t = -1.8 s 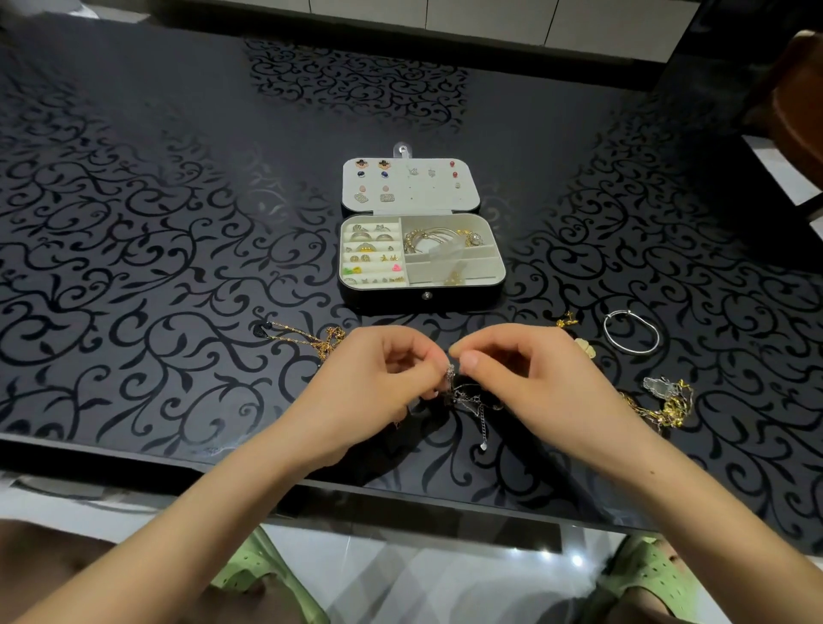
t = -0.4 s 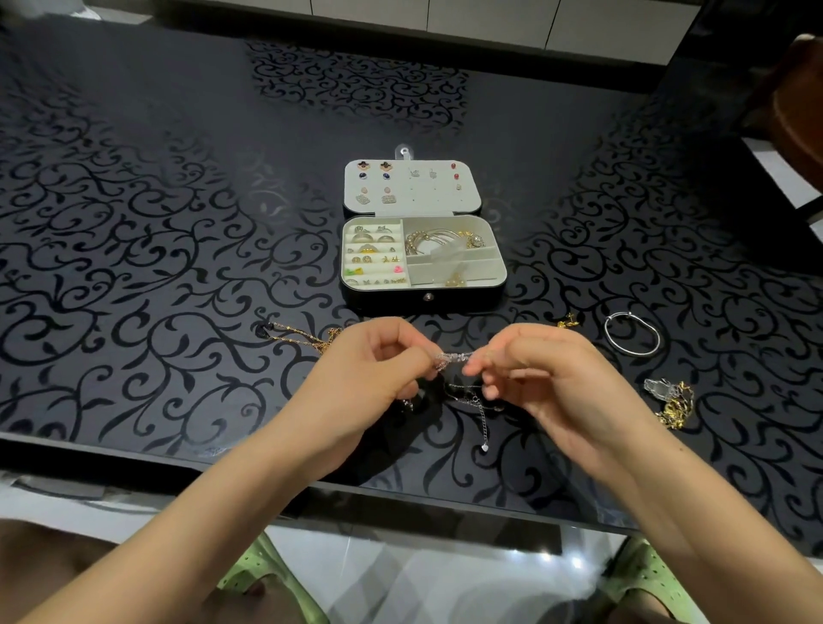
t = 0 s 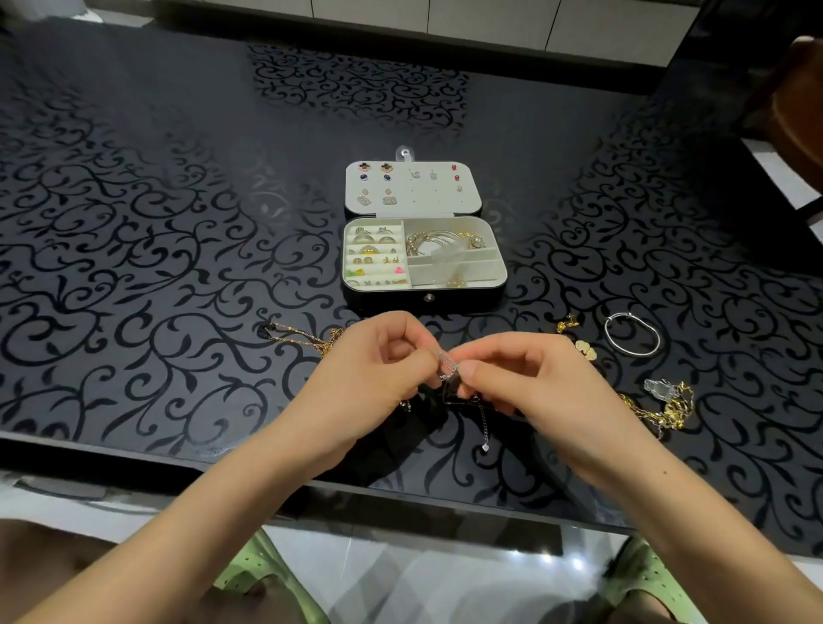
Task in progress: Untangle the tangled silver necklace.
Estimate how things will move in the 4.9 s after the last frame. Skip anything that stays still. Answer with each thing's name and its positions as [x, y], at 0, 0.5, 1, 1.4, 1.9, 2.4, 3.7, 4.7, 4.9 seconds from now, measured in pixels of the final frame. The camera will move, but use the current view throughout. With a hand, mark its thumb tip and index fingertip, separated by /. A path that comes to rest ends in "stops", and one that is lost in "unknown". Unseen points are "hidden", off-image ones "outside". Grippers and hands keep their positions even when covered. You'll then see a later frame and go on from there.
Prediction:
tangled silver necklace: [455, 385] [461, 394] [458, 392] [456, 389] [456, 391] [457, 400] [460, 389] [467, 412] [469, 399]
left hand: [445, 359]/[450, 366] [458, 377]/[442, 356] [446, 368]/[432, 358] [430, 362]/[440, 357] [446, 359]/[457, 346] [470, 367]/[454, 342] [427, 342]/[447, 358] [466, 373]/[458, 343] [467, 394]/[456, 355]
right hand: [451, 368]/[437, 365] [459, 378]/[459, 389] [472, 386]/[464, 398] [479, 379]/[470, 396] [459, 371]/[442, 368] [457, 377]/[455, 393] [485, 391]/[472, 399] [458, 382]/[458, 397] [468, 374]/[465, 387]

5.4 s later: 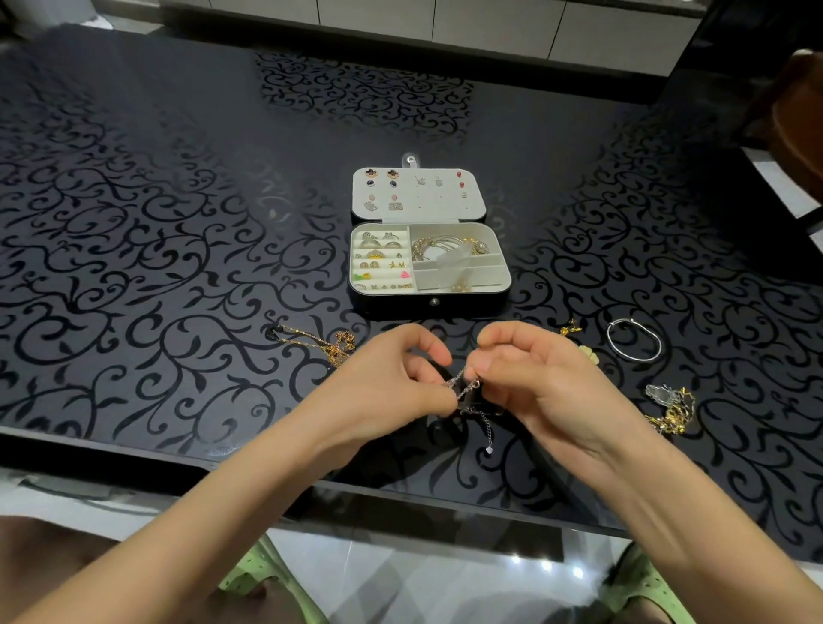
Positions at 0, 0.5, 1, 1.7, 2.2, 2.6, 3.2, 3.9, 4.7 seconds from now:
tangled silver necklace: [468, 396] [460, 396] [469, 395] [458, 392] [461, 386] [451, 387] [445, 394] [454, 392] [447, 368]
left hand: [451, 403]/[452, 364] [452, 389]/[446, 383] [460, 368]/[474, 372] [440, 360]/[453, 365] [453, 330]/[457, 342] [448, 330]/[451, 346] [435, 325]/[438, 344] [468, 367]/[476, 349] [473, 323]/[475, 330]
right hand: [459, 372]/[471, 345] [461, 370]/[457, 379] [458, 359]/[454, 372] [460, 374]/[462, 382] [460, 338]/[463, 365] [464, 323]/[458, 347] [448, 382]/[453, 343] [471, 354]/[455, 325] [450, 340]/[456, 353]

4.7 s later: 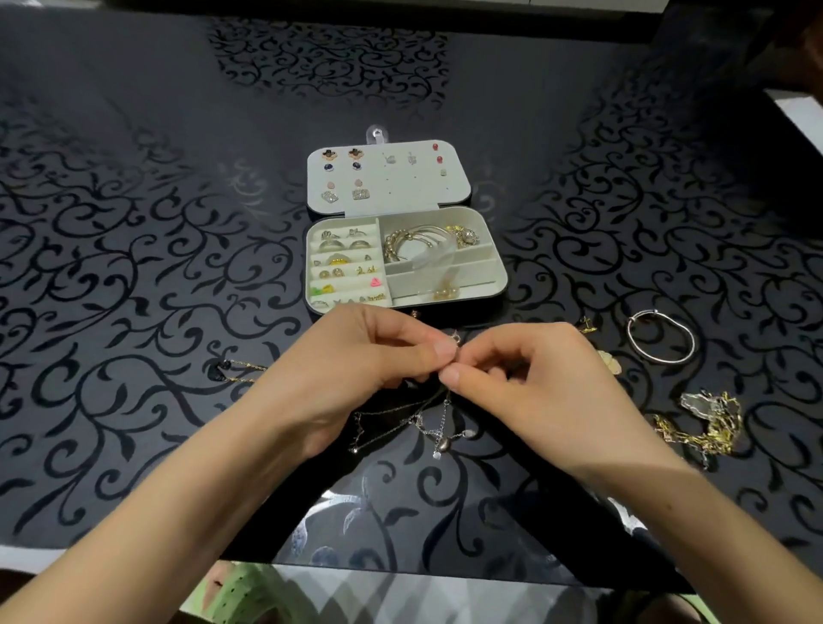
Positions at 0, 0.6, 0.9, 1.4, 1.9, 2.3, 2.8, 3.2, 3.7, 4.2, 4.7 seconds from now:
tangled silver necklace: [435, 412] [452, 402] [456, 404] [460, 400] [464, 393] [475, 407] [474, 413] [435, 393] [405, 409] [425, 409] [394, 420]
left hand: [463, 354]/[467, 360] [452, 359]/[458, 368] [454, 357]/[455, 369] [457, 346]/[455, 368] [456, 320]/[461, 341] [463, 308]/[459, 337] [439, 306]/[436, 345] [433, 305]/[423, 343] [419, 349]/[441, 336] [402, 411]/[393, 389] [378, 416]/[386, 398]
right hand: [436, 373]/[445, 387] [476, 385]/[475, 404] [489, 383]/[485, 404] [496, 381]/[491, 390] [519, 373]/[511, 384] [504, 372]/[522, 382] [517, 392]/[522, 389] [542, 368]/[534, 384] [543, 318]/[540, 323] [549, 428]/[567, 444] [387, 427]/[403, 421]

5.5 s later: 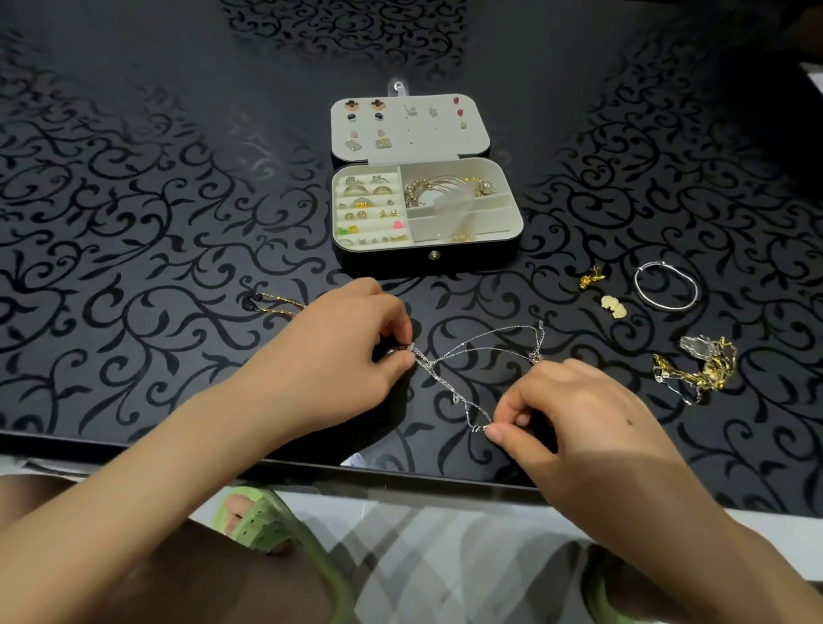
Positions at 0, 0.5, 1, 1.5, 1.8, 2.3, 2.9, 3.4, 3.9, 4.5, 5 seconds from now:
tangled silver necklace: [444, 368] [447, 382] [453, 378] [456, 358] [461, 351] [458, 338] [462, 359] [460, 380] [460, 371] [468, 344] [456, 315]
left hand: [422, 347]/[419, 338] [432, 353]/[433, 357] [445, 345]/[453, 337] [439, 322]/[441, 334] [450, 302]/[455, 316] [443, 288]/[451, 303] [452, 341]/[454, 334] [465, 356]/[467, 364] [473, 342]/[476, 349] [453, 307]/[453, 328] [436, 283]/[439, 302]
right hand: [473, 408]/[491, 427] [441, 347]/[448, 348] [462, 332]/[467, 346] [481, 331]/[488, 347] [468, 350]/[476, 358] [450, 355]/[452, 358] [471, 329]/[472, 345] [467, 347]/[477, 358] [468, 339]/[470, 354] [498, 356]/[511, 361] [547, 325]/[560, 316]

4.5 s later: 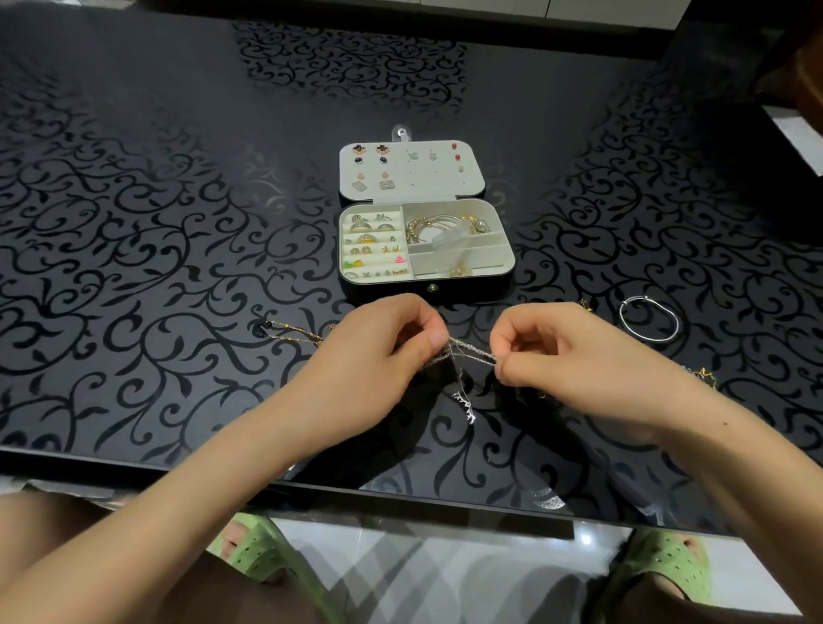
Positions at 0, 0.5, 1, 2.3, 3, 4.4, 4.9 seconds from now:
tangled silver necklace: [459, 363] [448, 336] [447, 333] [431, 330] [456, 356] [441, 349] [454, 346]
left hand: [446, 328]/[446, 348] [430, 306]/[433, 324] [431, 303]/[432, 320] [422, 295]/[415, 310] [430, 319]/[425, 326] [429, 314]/[427, 315] [427, 316]/[422, 324]
right hand: [487, 374]/[499, 379] [531, 345]/[542, 337] [511, 330]/[529, 321] [448, 347]/[446, 351] [523, 368]/[523, 375] [430, 384]/[456, 367] [476, 345]/[479, 364]

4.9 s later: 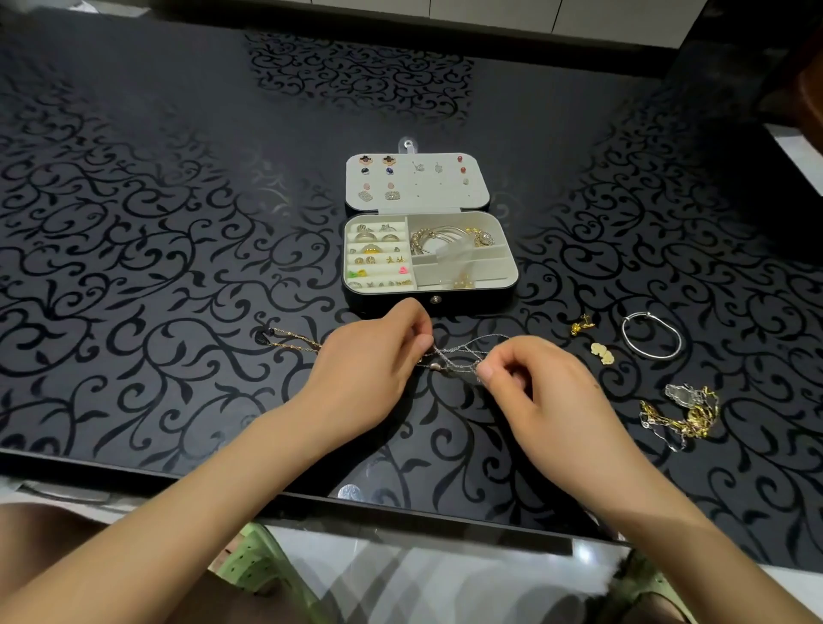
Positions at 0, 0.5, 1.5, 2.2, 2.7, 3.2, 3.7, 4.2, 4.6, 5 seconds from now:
tangled silver necklace: [455, 360] [454, 354] [458, 356] [462, 393] [417, 392] [423, 389] [440, 393] [467, 385] [474, 378] [479, 388]
left hand: [429, 330]/[424, 338] [430, 326]/[427, 335] [425, 347]/[432, 334] [406, 405]/[414, 401] [380, 379]/[402, 372] [394, 374]/[393, 371] [400, 376]/[401, 385] [406, 349]/[398, 358] [444, 395]/[443, 401] [447, 364]/[451, 369]
right hand: [478, 360]/[479, 379] [493, 341]/[493, 364] [520, 351]/[513, 357] [532, 435]/[512, 448] [440, 390]/[442, 377] [448, 364]/[448, 365] [456, 356]/[455, 358] [489, 340]/[494, 344] [524, 328]/[526, 334] [518, 338]/[519, 344]

